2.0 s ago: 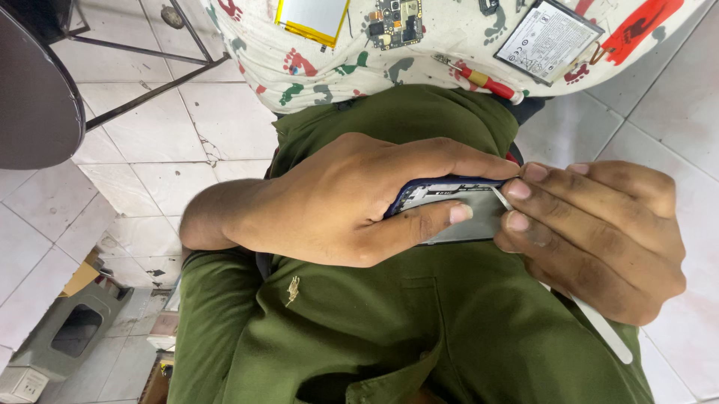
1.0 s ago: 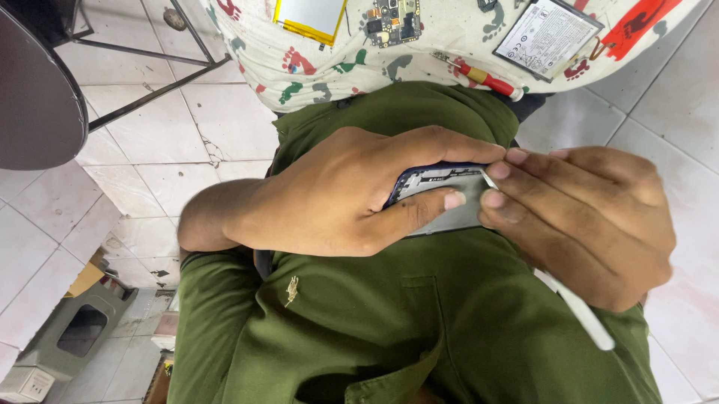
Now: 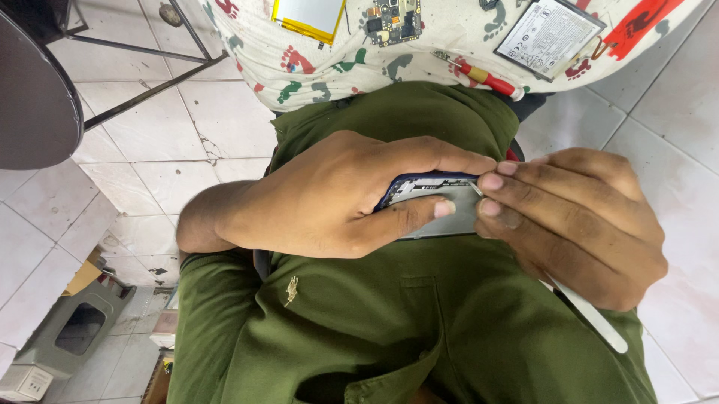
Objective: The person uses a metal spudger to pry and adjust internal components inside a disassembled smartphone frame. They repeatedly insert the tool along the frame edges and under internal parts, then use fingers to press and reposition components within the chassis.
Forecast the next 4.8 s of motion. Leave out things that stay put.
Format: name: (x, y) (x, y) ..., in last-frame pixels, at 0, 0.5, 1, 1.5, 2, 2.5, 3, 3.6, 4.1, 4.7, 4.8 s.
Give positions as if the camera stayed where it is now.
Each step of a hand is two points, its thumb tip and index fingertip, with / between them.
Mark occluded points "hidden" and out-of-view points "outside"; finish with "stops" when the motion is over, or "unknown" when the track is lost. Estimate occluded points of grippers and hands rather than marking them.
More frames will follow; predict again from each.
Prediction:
blue smartphone frame: (461, 213) (460, 214) (434, 204) (444, 201) (441, 201) (437, 189) (436, 192) (433, 192) (439, 192) stops
metal spudger (tweezers): (562, 287) (556, 290) (518, 262) (538, 257) (522, 262) (528, 250) (527, 251) (517, 256) (513, 244) (494, 227) (494, 230)
left hand: (437, 217)/(474, 167) (434, 221)/(471, 175) (423, 200)/(452, 153) (423, 200)/(458, 156) (430, 198)/(465, 152) (432, 176)/(455, 146) (431, 176)/(455, 149) (428, 180)/(456, 152) (434, 174)/(456, 150) (421, 179)/(452, 144) (430, 178)/(456, 144)
right hand: (466, 213)/(492, 207) (467, 219)/(482, 212) (428, 194)/(439, 177) (450, 201)/(466, 187) (444, 191)/(456, 184) (454, 196)/(467, 180) (445, 193)/(459, 184) (450, 198)/(454, 190) (466, 188)/(466, 185) (449, 184)/(459, 185) (449, 188)/(455, 188)

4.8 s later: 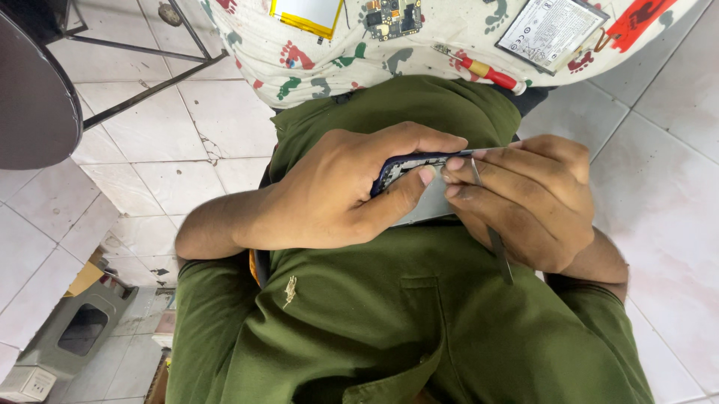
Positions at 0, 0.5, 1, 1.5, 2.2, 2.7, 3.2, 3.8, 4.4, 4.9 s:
blue smartphone frame: (438, 195) (443, 189) (448, 189) (445, 187) (453, 172) (457, 169) (457, 182) (450, 187) (469, 212) (443, 198)
metal spudger (tweezers): (492, 228) (495, 203) (499, 191) (501, 188) (485, 211) (490, 216) (528, 198) (524, 190) (548, 181) (547, 200)
left hand: (427, 176)/(452, 141) (424, 166)/(454, 133) (436, 171)/(461, 131) (434, 173)/(460, 132) (433, 185)/(460, 138) (430, 201)/(453, 135) (430, 197)/(466, 143) (443, 213)/(461, 141) (454, 309)/(483, 144) (394, 254)/(466, 145)
right hand: (447, 186)/(453, 186) (459, 163)/(470, 173) (458, 154)/(479, 156) (461, 150)/(485, 157) (470, 162)/(481, 181) (446, 185)/(473, 182) (463, 164)/(504, 152) (465, 156)/(498, 140) (501, 172)/(533, 149) (481, 168)/(520, 154)

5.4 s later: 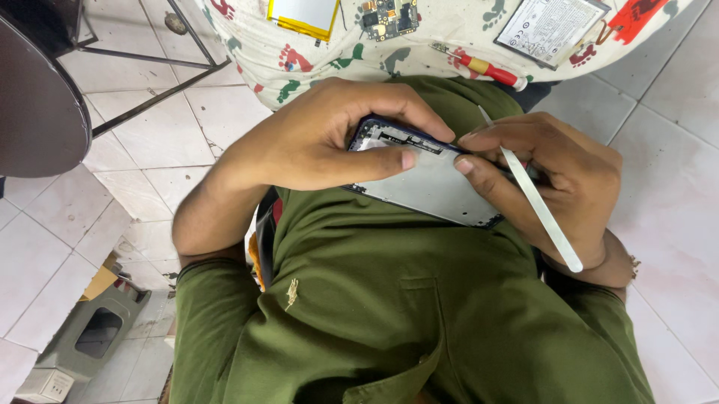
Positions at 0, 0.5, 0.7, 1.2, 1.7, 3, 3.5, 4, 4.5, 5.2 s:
blue smartphone frame: (433, 180) (437, 177) (437, 179) (442, 182) (439, 170) (433, 158) (447, 175) (442, 157) (424, 124) (432, 148)
metal spudger (tweezers): (528, 191) (526, 193) (522, 193) (531, 201) (558, 112) (572, 56) (573, 134) (587, 65) (521, 61) (537, 178)
left hand: (409, 161)/(435, 137) (427, 148)/(435, 134) (425, 149)/(430, 137) (428, 159)/(426, 147) (430, 137)/(424, 101) (418, 121)/(429, 52) (420, 147)/(443, 47) (430, 117)/(446, 43) (412, 69)/(425, 25) (423, 112)/(425, 45)
right hand: (464, 162)/(478, 141) (463, 159)/(479, 140) (460, 161)/(478, 138) (467, 173)/(478, 146) (464, 129)/(455, 109) (518, 26)/(510, 24) (472, 131)/(461, 113) (472, 84)/(462, 78) (465, 58)/(445, 40) (469, 145)/(486, 135)

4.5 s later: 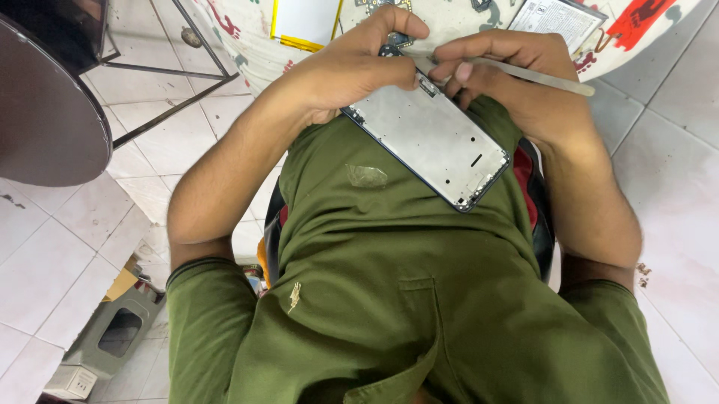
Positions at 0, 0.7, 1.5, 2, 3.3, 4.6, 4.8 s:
blue smartphone frame: (425, 132) (426, 157) (428, 169) (428, 169) (427, 174) stops
metal spudger (tweezers): (517, 71) (528, 186) (518, 197) (511, 202) (501, 203) (492, 211) (501, 207)
left hand: (411, 80)/(424, 37) (418, 122)/(417, 59) (418, 133)/(414, 118) (416, 138)/(411, 120) (408, 150)/(408, 126) (409, 159)/(403, 134) (414, 157)/(407, 129)
right hand: (462, 68)/(442, 52) (462, 154)/(477, 145) (454, 166)/(464, 153) (448, 157)/(456, 149) (431, 166)/(443, 152) (439, 167)/(444, 156) (439, 169)/(449, 160)

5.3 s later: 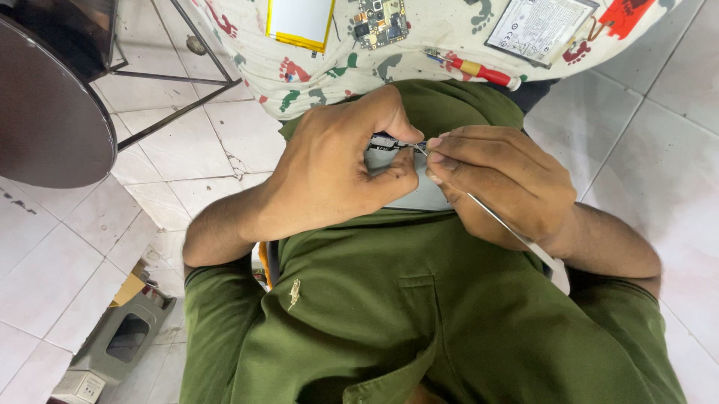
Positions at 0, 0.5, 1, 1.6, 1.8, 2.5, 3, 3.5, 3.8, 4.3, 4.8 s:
blue smartphone frame: (422, 180) (422, 181) (423, 183) (420, 174) (421, 174) (424, 169) (416, 150) (438, 168) (447, 171) (450, 179) (445, 181)
metal spudger (tweezers): (488, 210) (483, 215) (494, 241) (516, 216) (517, 220) (594, 211) (539, 202) (545, 186) (553, 195) (568, 213) (562, 219)
left hand: (410, 160)/(402, 134) (404, 164)/(398, 134) (412, 161)/(404, 133) (404, 155)/(403, 136) (405, 158)/(399, 138) (393, 106)/(421, 74) (405, 115)/(410, 100) (416, 135)/(455, 84) (417, 165)/(453, 106) (426, 196)/(438, 138) (427, 206)/(429, 144)
right hand: (428, 167)/(435, 159) (431, 167)/(433, 159) (431, 161)/(439, 157) (443, 180)/(455, 167) (447, 183)/(458, 170) (547, 189)/(495, 143) (471, 184)/(486, 134) (487, 165)/(496, 146) (510, 190)/(512, 169) (496, 194)/(507, 179) (484, 184)/(490, 178)

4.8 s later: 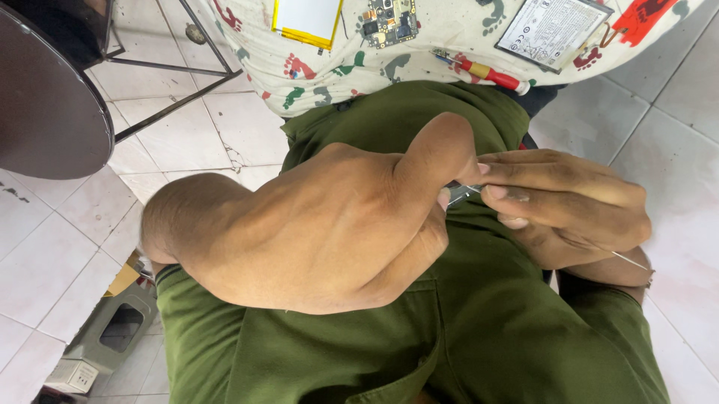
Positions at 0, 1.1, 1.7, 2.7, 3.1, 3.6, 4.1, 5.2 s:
blue smartphone frame: (456, 194) (452, 187) (439, 193) (441, 194) (443, 191) (444, 193) (442, 194) (388, 184)
metal spudger (tweezers): (567, 230) (547, 226) (541, 219) (557, 241) (549, 232) (585, 257) (574, 276) (436, 75)
left hand: (435, 218)/(441, 155) (436, 197)/(450, 139) (407, 182)/(429, 142) (428, 187)/(423, 150) (426, 184)/(420, 146) (432, 184)/(419, 154) (428, 183)/(418, 154) (363, 165)/(328, 150)
right hand: (489, 191)/(497, 186) (471, 187)/(479, 170) (473, 182)/(476, 171) (461, 204)/(473, 189) (462, 190)/(472, 183) (474, 215)/(488, 200) (461, 187)/(490, 212) (489, 62)/(485, 49)

